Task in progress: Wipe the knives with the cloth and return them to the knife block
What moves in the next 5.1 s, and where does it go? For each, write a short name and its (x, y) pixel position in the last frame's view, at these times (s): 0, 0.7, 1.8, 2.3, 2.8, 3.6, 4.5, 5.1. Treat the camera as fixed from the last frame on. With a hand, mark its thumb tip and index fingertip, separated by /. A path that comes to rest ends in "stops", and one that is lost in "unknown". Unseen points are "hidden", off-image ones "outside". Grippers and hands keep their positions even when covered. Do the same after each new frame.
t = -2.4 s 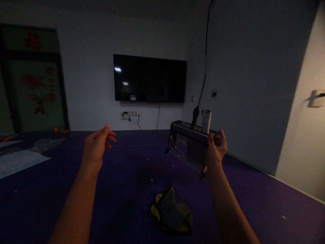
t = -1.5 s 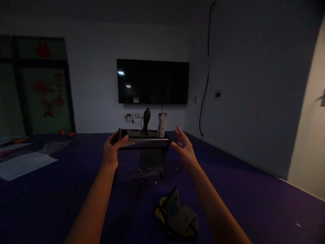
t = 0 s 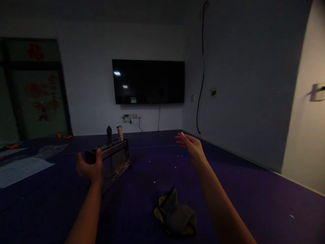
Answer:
steel cleaver with patterned handle: (120, 137) (121, 138) (145, 182) (148, 181) (140, 185) (148, 187) (146, 183) (147, 184)
gray and yellow cloth: (175, 214) (175, 214) (175, 214) (175, 214) (164, 210) (171, 210) (166, 199) (165, 199)
left hand: (101, 150)/(83, 151) (125, 132)/(123, 133) (166, 216)/(181, 210) (155, 196)/(160, 207) (150, 198)/(147, 207) (156, 209)/(155, 209) (154, 209)/(152, 207) unknown
right hand: (181, 133)/(177, 136) (184, 132)/(180, 135) (142, 164)/(144, 170) (153, 168)/(146, 178) (156, 222)/(162, 218) (172, 178)/(171, 177) (154, 210)/(142, 202) (158, 212)/(142, 200)

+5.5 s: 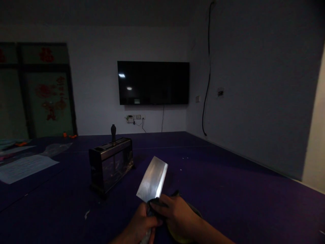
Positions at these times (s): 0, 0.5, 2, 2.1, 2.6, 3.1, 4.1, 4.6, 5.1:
steel cleaver with patterned handle: (152, 186) (153, 188) (152, 187) (152, 187) (154, 190) (156, 191) (155, 190) (156, 191) (158, 192)
left hand: (162, 218)/(157, 210) (162, 220)/(157, 212) (160, 218)/(154, 211) (160, 218)/(155, 211) (161, 223)/(157, 213) (163, 228)/(160, 218) (166, 223)/(159, 216) (163, 227)/(160, 218) (163, 233)/(161, 222)
right hand: (163, 217)/(149, 206) (168, 211)/(154, 194) (163, 220)/(151, 208) (164, 219)/(151, 208) (172, 202)/(159, 185) (177, 189)/(169, 174) (169, 206)/(157, 190) (172, 199)/(161, 183) (178, 186)/(171, 173)

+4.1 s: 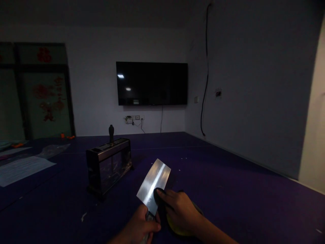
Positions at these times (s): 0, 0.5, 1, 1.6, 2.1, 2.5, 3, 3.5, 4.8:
gray and yellow cloth: (175, 218) (177, 216) (180, 214) (180, 213) (178, 215) (176, 218) (179, 215) (180, 214) (175, 220)
left hand: (164, 225)/(158, 217) (161, 229)/(158, 220) (161, 235)/(160, 223) (161, 238)/(160, 225) (160, 236)/(160, 223) (160, 236)/(159, 222) (160, 239)/(160, 226) (159, 240)/(160, 228) (159, 239)/(160, 224)
right hand: (168, 207)/(156, 191) (171, 200)/(160, 184) (176, 187)/(169, 173) (177, 185)/(172, 173) (173, 193)/(164, 180) (169, 205)/(158, 189) (174, 190)/(166, 177) (178, 185)/(172, 173) (170, 204)/(158, 188)

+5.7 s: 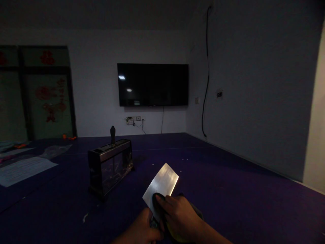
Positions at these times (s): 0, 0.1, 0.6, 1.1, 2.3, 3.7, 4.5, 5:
gray and yellow cloth: (174, 219) (173, 219) (173, 221) (172, 219) (166, 218) (172, 219) (171, 219) (168, 219)
left hand: (160, 239)/(160, 222) (162, 241)/(163, 218) (164, 240)/(166, 217) (158, 243)/(161, 222) (162, 241)/(166, 232) (167, 242)/(167, 228) (164, 240)/(169, 225) outside/(167, 223)
right hand: (166, 215)/(154, 198) (163, 221)/(152, 203) (161, 226)/(149, 207) (172, 202)/(161, 186) (165, 214)/(153, 196) (160, 223)/(149, 201) (158, 223)/(147, 203) (170, 201)/(159, 186)

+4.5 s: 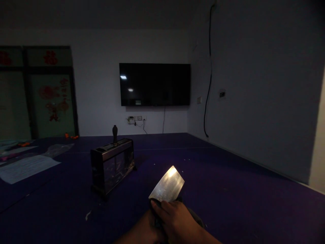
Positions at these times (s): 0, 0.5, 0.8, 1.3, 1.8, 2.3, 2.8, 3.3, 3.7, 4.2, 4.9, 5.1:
gray and yellow cloth: (174, 220) (171, 219) (170, 218) (169, 219) (167, 218) (170, 217) (170, 218) (170, 218) (174, 218) (171, 219) (175, 218) (175, 218)
left hand: (166, 240)/(172, 225) outside/(169, 223) outside/(169, 227) (172, 237)/(171, 228) (175, 237)/(172, 233) (173, 233)/(172, 222) (170, 226)/(170, 221) (172, 221)/(172, 220) (172, 236)/(170, 225) (169, 225)/(169, 222) (171, 220)/(170, 217) (171, 216)/(172, 214)
right hand: (160, 223)/(150, 203) (172, 202)/(161, 186) (171, 203)/(161, 186) (165, 216)/(152, 199) (167, 209)/(156, 193) (172, 201)/(161, 184) (163, 216)/(150, 198) (165, 213)/(153, 196) (174, 199)/(163, 182) (163, 216)/(151, 198) (162, 217)/(150, 202) (161, 219)/(150, 203)

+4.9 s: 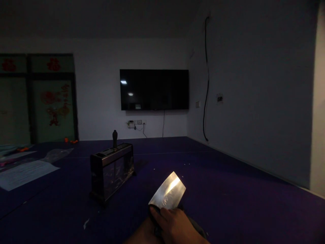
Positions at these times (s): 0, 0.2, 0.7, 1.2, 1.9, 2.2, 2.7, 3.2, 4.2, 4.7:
steel cleaver with patterned handle: (167, 197) (166, 196) (168, 195) (165, 204) stops
gray and yellow cloth: (175, 226) (175, 226) (167, 222) (182, 224) (175, 226) (176, 227) (179, 227) (182, 226) (175, 227) (183, 224)
left hand: (170, 227)/(170, 224) (171, 224)/(171, 221) (169, 243)/(169, 233) outside/(166, 242) outside/(166, 234) outside/(166, 232) outside/(165, 238) outside/(166, 243) outside/(169, 233) outside/(165, 242)
right hand: (161, 225)/(149, 209) (160, 226)/(149, 210) (169, 216)/(156, 198) (181, 195)/(170, 181) (174, 208)/(162, 191) (174, 208)/(162, 192) (177, 202)/(166, 187) (179, 197)/(170, 183) (174, 208)/(162, 191) (180, 196)/(170, 181)

